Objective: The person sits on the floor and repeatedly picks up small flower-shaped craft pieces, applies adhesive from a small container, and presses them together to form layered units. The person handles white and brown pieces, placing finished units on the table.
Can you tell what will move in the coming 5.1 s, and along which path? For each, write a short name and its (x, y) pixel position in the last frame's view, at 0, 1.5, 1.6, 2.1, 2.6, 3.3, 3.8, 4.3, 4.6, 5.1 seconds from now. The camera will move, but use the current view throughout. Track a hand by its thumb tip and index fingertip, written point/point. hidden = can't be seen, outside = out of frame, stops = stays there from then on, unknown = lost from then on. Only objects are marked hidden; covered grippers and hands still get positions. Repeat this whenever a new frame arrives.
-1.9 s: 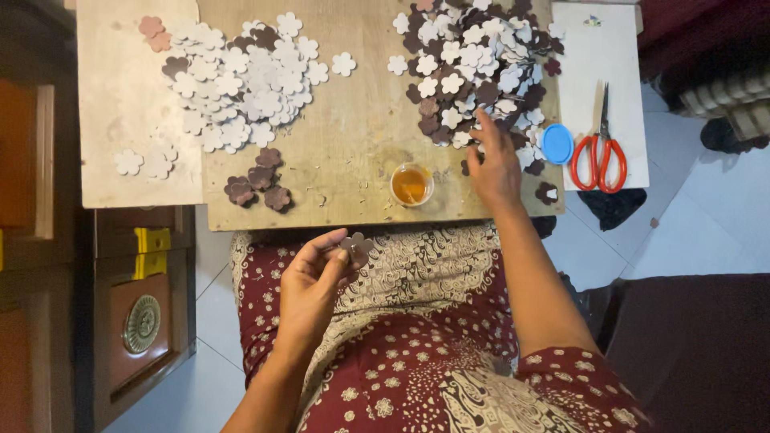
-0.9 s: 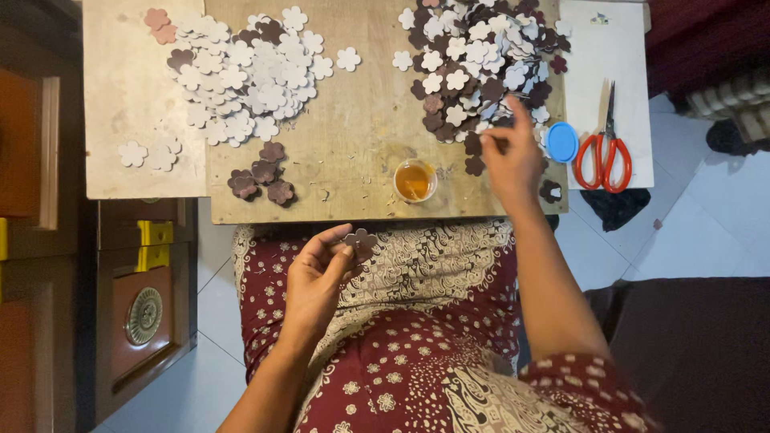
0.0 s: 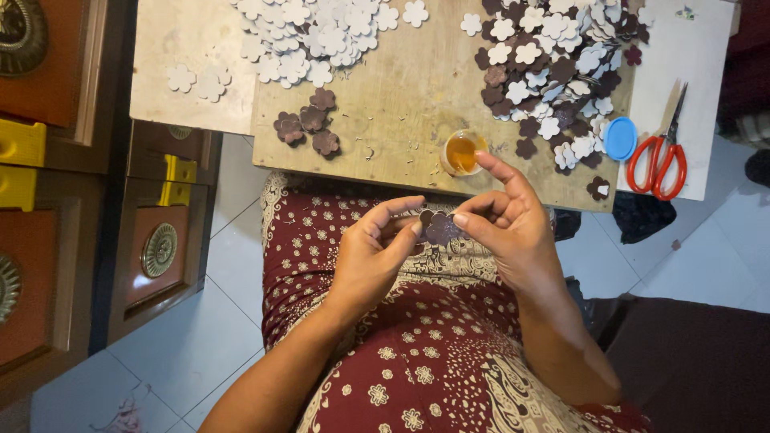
brown flower piece: (426, 224) (426, 232) (425, 231) (427, 233) (423, 234) (423, 221) (425, 223) (418, 219) (411, 217) (388, 180)
brown flower piece: (442, 229) (430, 232) (429, 231) (429, 235) (425, 235) (426, 223) (426, 224) (418, 220) (412, 218) (388, 180)
left hand: (417, 227)/(422, 202) (420, 237)/(410, 201) (418, 237)/(408, 201) (422, 236)/(410, 203) (422, 229)/(407, 195) (419, 232)/(398, 191) (425, 238)/(401, 192) (403, 224)/(394, 192) (411, 228)/(395, 195) (383, 186)/(370, 161)
right hand: (462, 219)/(483, 159) (452, 223)/(482, 161) (455, 220)/(481, 163) (438, 236)/(459, 178) (433, 237)/(453, 183) (444, 219)/(457, 178) (434, 219)/(453, 177) (446, 210)/(447, 178) (425, 225)/(443, 181) (435, 214)/(456, 173)

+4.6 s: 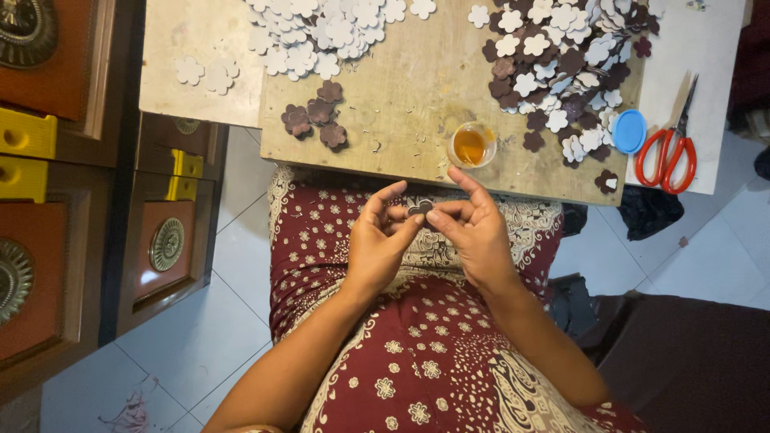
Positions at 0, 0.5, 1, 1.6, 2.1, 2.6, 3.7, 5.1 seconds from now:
brown flower piece: (420, 209) (398, 172) hidden hidden (355, 127) stops
brown flower piece: (421, 210) (398, 172) hidden hidden (355, 127) stops
white and brown flower piece: hidden hidden hidden hidden (522, 175) (453, 218) (434, 217) (456, 206)
bunch of white flower pieces: (349, 24) (349, 24) (349, 24) (349, 24) (349, 24) (349, 24) (349, 24) (346, 3)
left hand: (420, 220)/(404, 187) (392, 179)/(379, 153) (346, 101)/(325, 75) (345, 59)/(325, 25) (481, 195)/(480, 179) (443, 219)/(440, 193) (424, 215)/(417, 184) (378, 24)/outside
right hand: (434, 216)/(452, 173) (444, 205)/(465, 165) (480, 212)/(503, 176) (536, 144)/(585, 101) (525, 182)/(580, 141) (459, 234)/(470, 210) (552, 219)/(587, 195) (470, 215)/(499, 178)

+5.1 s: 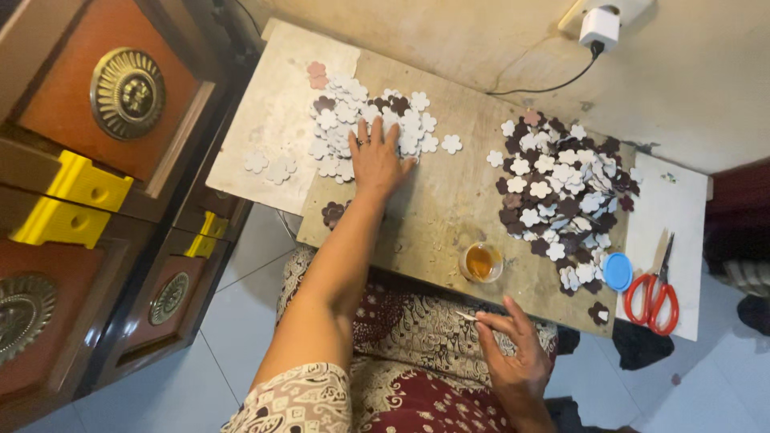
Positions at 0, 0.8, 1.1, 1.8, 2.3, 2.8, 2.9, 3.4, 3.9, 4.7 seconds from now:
white and brown flower piece: (467, 316) (470, 308) (473, 307) (482, 332) (474, 358) (466, 364) (465, 364) (465, 362) (461, 359) (459, 352)
bunch of white flower pieces: (395, 132) (435, 197) (445, 191) stops
white and brown flower piece: hidden hidden (432, 214) (456, 297) (462, 344) (463, 356) (462, 357) (462, 358) (458, 356) (456, 350)
left hand: (419, 154)/(398, 113) (419, 238)/(415, 223) (432, 211)/(430, 202) (446, 305)/(441, 279) (444, 338)/(458, 315) (446, 347)/(454, 314) (445, 347)/(454, 314) (441, 346)/(450, 312) (454, 366)/(440, 306) (452, 355)/(432, 296)
right hand: (479, 328)/(508, 299) (480, 322)/(512, 294) (481, 319)/(514, 291) (499, 338)/(526, 295) (491, 361)/(515, 308) (481, 362)/(505, 306) (481, 362)/(505, 306) (479, 359)/(507, 306) (472, 357)/(501, 304) (471, 358)/(495, 305)

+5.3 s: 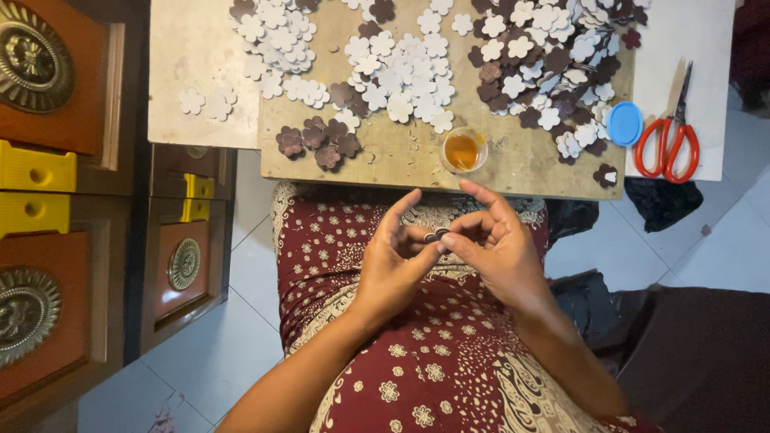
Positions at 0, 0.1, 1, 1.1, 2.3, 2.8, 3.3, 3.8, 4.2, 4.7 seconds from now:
white and brown flower piece: (438, 238) (437, 237) hidden hidden (333, 122) stops
white and brown flower piece: (436, 238) (435, 237) hidden hidden (333, 122) stops
white and brown flower piece: hidden hidden hidden hidden (572, 141) (564, 144) (476, 183) (438, 210) stops
left hand: (440, 247)/(416, 194) (439, 248)/(416, 197) (341, 123)/(320, 105) (347, 118)/(329, 105) (386, 168)/(381, 151) (387, 159)/(384, 135) (458, 196)/(461, 177) (428, 209)/(431, 184) (425, 213)/(420, 177) (421, 216)/(409, 179)
right hand: (448, 240)/(465, 186) (445, 239)/(462, 185) (458, 224)/(477, 180) (462, 224)/(481, 179) (552, 156)/(584, 127) (565, 140)/(600, 104) (497, 190)/(526, 163) (480, 225)/(468, 203) (470, 228)/(453, 216) (456, 237)/(439, 211)

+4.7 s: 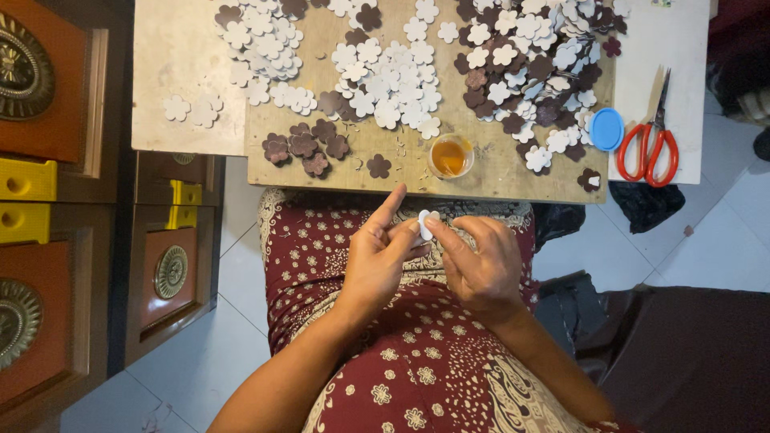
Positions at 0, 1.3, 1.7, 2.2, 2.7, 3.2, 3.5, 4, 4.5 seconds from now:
brown flower piece: (379, 166) (379, 166) (379, 166) (381, 165) (423, 230) (429, 255) (430, 260) (431, 265) (426, 256)
white and brown flower piece: (427, 224) (425, 231) (440, 234) (438, 232) (440, 240) (440, 256) (437, 262) (433, 266) (427, 257)
left hand: (413, 225)/(401, 188) (409, 229)/(393, 196) (385, 174)/(380, 152) (382, 173)/(376, 153) (411, 227)/(424, 213) (399, 220)/(423, 220) (404, 225)/(420, 222) (410, 236)/(418, 221) (421, 262)/(409, 210)
right hand: (448, 247)/(431, 221) (438, 260)/(431, 252) (445, 264)/(454, 265) (456, 243)/(487, 209) (458, 239)/(460, 198) (457, 248)/(451, 206) (454, 253)/(445, 209) (447, 256)/(440, 212) (449, 250)/(453, 204)

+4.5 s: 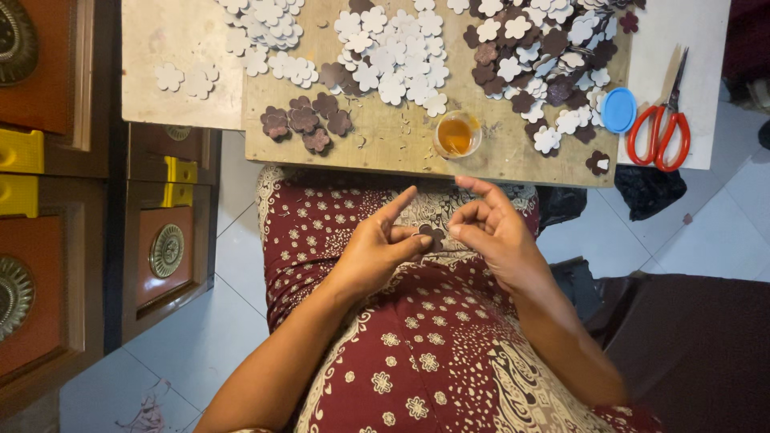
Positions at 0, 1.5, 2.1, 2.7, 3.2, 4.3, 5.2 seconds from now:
brown flower piece: (431, 237) (439, 227) (430, 223) (339, 139) hidden (316, 116) (316, 116)
white and brown flower piece: (432, 237) (440, 227) (431, 223) (339, 139) hidden (316, 116) (316, 116)
white flower piece: hidden hidden hidden hidden hidden (491, 161) (392, 196)
left hand: (426, 243)/(414, 189) (431, 238)/(402, 183) (420, 224)/(398, 178) (344, 141)/(316, 98) (334, 67)/(322, 40) (451, 166)/(454, 152) (388, 198)/(392, 184)
right hand: (455, 230)/(460, 183) (451, 225)/(464, 182) (432, 237)/(449, 185) (427, 217)/(441, 173) (458, 197)/(474, 161) (503, 166)/(532, 131) (439, 155)/(455, 129)

